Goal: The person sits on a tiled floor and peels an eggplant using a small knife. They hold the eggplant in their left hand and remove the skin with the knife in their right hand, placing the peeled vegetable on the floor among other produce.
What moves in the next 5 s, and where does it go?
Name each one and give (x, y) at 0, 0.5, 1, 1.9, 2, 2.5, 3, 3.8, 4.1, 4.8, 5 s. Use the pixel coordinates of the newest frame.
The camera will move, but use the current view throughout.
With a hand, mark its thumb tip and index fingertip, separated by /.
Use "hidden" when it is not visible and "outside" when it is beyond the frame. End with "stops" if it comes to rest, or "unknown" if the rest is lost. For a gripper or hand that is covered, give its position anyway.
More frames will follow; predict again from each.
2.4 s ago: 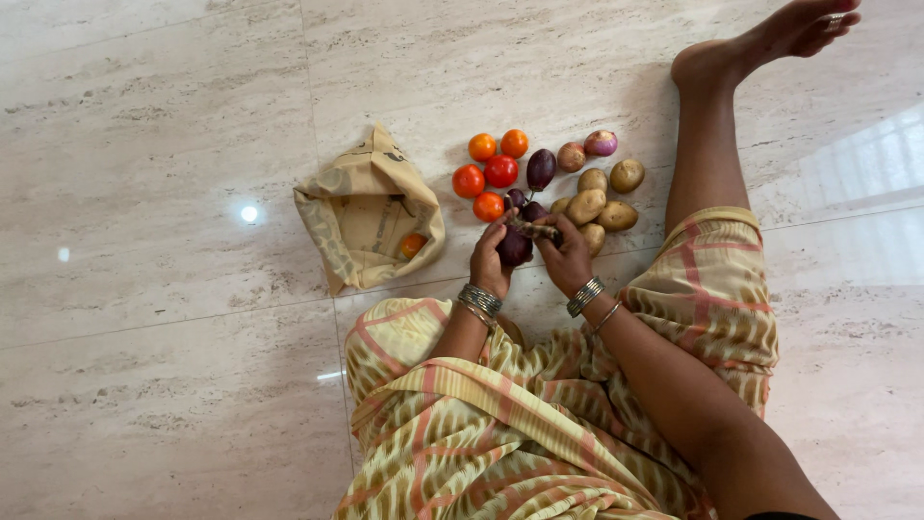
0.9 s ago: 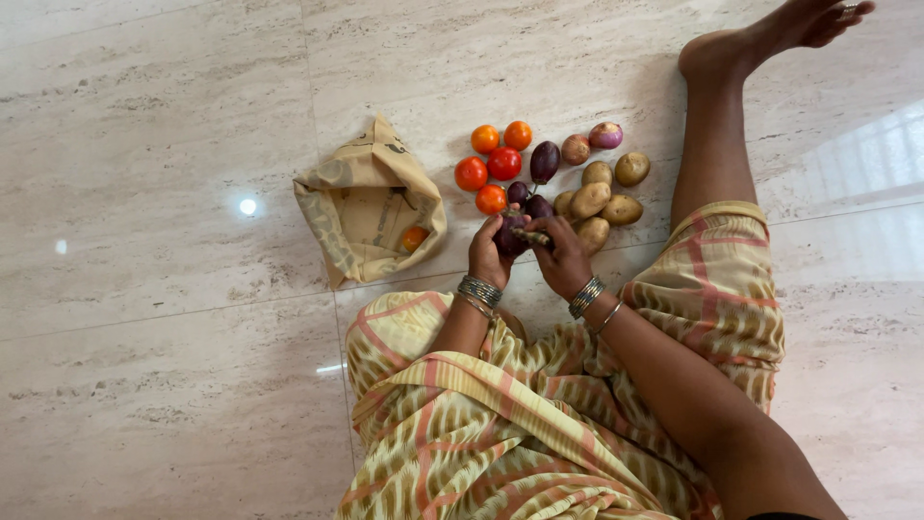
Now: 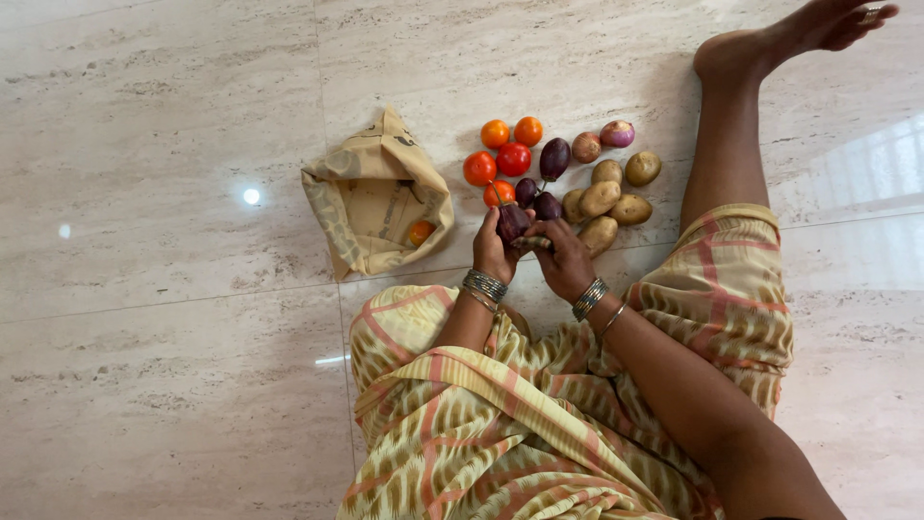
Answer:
dark purple eggplant: (511, 224) (513, 223) (526, 234) (516, 217) (518, 220) (517, 218) (525, 226) (519, 222) (525, 226) (530, 224) (539, 229)
small folded checked cloth: (533, 243) (532, 243) (548, 223) (532, 243) (538, 237) (532, 244) (546, 232) (541, 239) (552, 225) (559, 221) (564, 217)
left hand: (492, 206)/(513, 204) (499, 204)/(513, 203) (514, 217)/(533, 205) (498, 206)/(513, 201) (502, 207)/(516, 202) (501, 206)/(514, 201) (514, 213)/(522, 203) (504, 206)/(517, 200) (512, 211)/(523, 204) (518, 209)/(532, 199) (528, 210)/(540, 204)
right hand: (537, 247)/(532, 232) (537, 249)/(532, 234) (552, 231)/(552, 218) (535, 247)/(532, 232) (539, 242)/(538, 227) (538, 249)/(531, 234) (546, 237)/(543, 222) (542, 242)/(538, 227) (551, 232)/(549, 218) (557, 226)/(556, 213) (561, 222)/(562, 209)

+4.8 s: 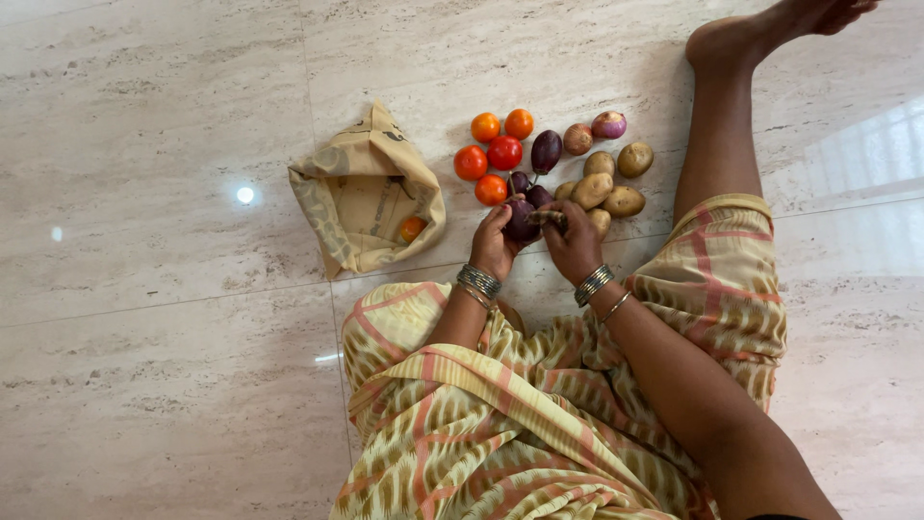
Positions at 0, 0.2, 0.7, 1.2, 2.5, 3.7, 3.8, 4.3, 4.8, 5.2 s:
small folded checked cloth: (547, 217) (552, 212) (550, 213) (531, 228) (532, 225) (549, 219) (534, 231) (571, 206) (558, 210) (561, 207)
left hand: (507, 206)/(521, 196) (516, 206)/(529, 200) (512, 204)/(522, 202) (495, 198)/(502, 194) (508, 201)/(511, 196) (524, 211)/(529, 194) (516, 205)/(521, 191) (536, 218)/(539, 199) (524, 210)/(523, 193) (531, 214)/(532, 196)
right hand: (546, 222)/(545, 209) (550, 218)/(550, 205) (548, 218)/(547, 205) (536, 231)/(531, 216) (538, 229)/(535, 216) (548, 224)/(549, 212) (537, 232)/(536, 220) (562, 209)/(561, 200) stops

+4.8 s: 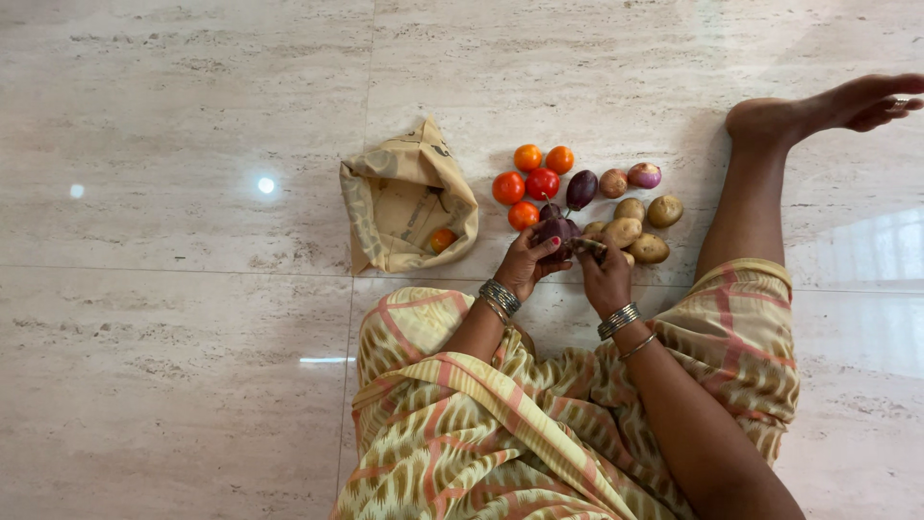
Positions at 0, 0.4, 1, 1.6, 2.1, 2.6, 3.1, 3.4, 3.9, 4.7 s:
dark purple eggplant: (553, 240) (561, 246) (570, 252) (561, 240) (544, 232) (553, 241) (561, 249) (553, 236) (562, 252) (566, 253)
small folded checked cloth: (589, 244) (593, 242) (603, 240) (593, 242) (566, 252) (579, 247) (596, 240) (575, 248) (596, 242) (597, 243)
left hand: (557, 239)/(556, 225) (562, 245)/(563, 229) (569, 250)/(570, 234) (561, 241)/(559, 228) (548, 231)/(543, 220) (557, 240)/(554, 226) (555, 243)/(561, 229) (544, 234)/(551, 221) (560, 249)/(566, 233) (568, 255)/(569, 235)
right hand: (581, 248)/(581, 239) (586, 245)/(589, 236) (593, 241)/(593, 235) (586, 244)/(586, 238) (566, 256)/(571, 244) (575, 251)/(577, 238) (586, 240)/(586, 234) (573, 253)/(575, 240) (588, 245)/(590, 235) (594, 249)/(597, 227)

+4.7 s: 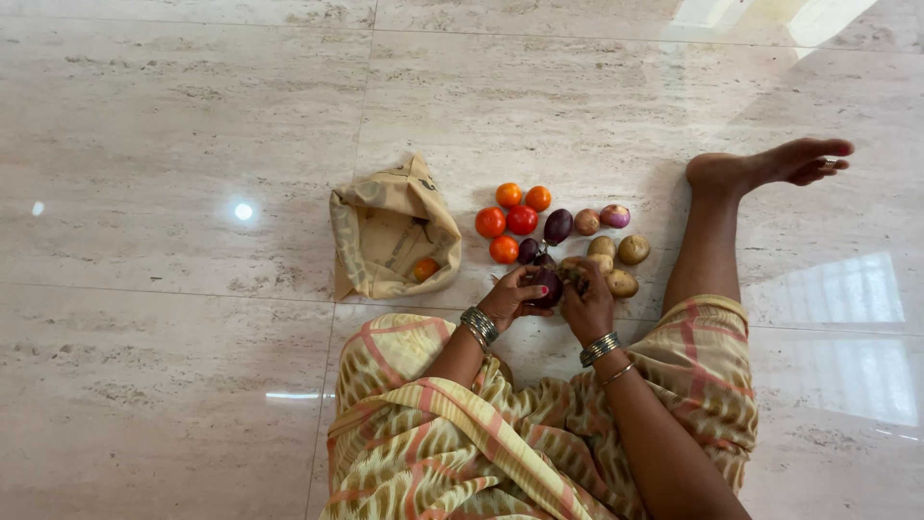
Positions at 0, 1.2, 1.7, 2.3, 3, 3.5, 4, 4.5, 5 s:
dark purple eggplant: (544, 287) (542, 286) (533, 275) (532, 278) (524, 287) (526, 285) (522, 280) (529, 292) (534, 295)
small folded checked cloth: (573, 277) (574, 281) (550, 290) (558, 288) (544, 290) (535, 296) (529, 302) (557, 282) (563, 281)
left hand: (546, 288)/(547, 271) (547, 284)/(545, 267) (533, 269)/(533, 259) (536, 275)/(535, 263) (521, 257)/(536, 277) (523, 265)/(531, 274) (516, 261)/(530, 271) (527, 267)/(544, 277) (533, 271)/(546, 287)
right hand: (571, 283)/(574, 263) (563, 279)/(567, 270) (547, 292)/(545, 278) (549, 288)/(551, 279) (543, 294)/(541, 279) (536, 300)/(533, 286) (532, 305)/(528, 292) (548, 287)/(552, 275) (550, 281)/(554, 274)

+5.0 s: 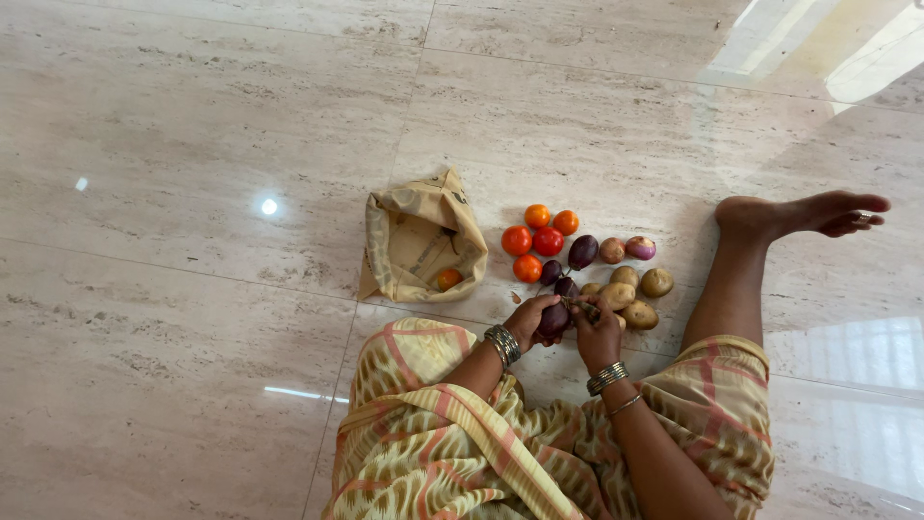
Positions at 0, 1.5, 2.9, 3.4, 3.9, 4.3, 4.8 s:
small folded checked cloth: (585, 308) (560, 319) (573, 318) (574, 315) (554, 325) (574, 318) (554, 331)
left hand: (555, 295)/(566, 312) (541, 288)/(557, 291) (553, 293)/(563, 293) (549, 290)/(563, 296) (541, 288)/(553, 291) stops
right hand: (572, 307)/(576, 300) (559, 323)/(560, 309) (564, 318)/(567, 307) (564, 314)/(569, 306) (551, 326)/(550, 314) (564, 316)/(567, 307) (549, 332)/(552, 322)

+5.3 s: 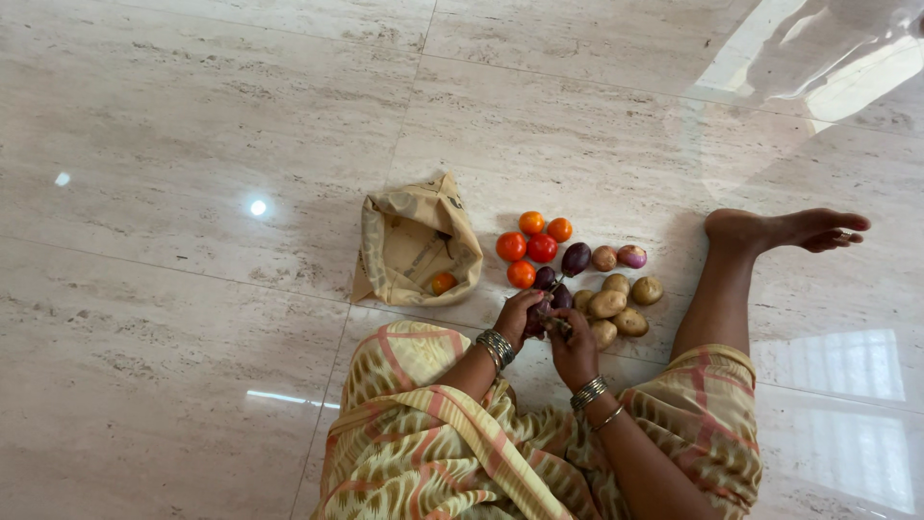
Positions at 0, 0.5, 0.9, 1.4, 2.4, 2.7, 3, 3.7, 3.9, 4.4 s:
right hand: (550, 326)/(553, 314) (556, 316)/(559, 310) (551, 322)/(555, 314) (542, 332)/(544, 319) (572, 329)/(578, 316) (656, 392)/(642, 367) (735, 193)/(737, 174) (742, 165)/(763, 135) (697, 304)/(721, 270) (551, 328)/(559, 303)

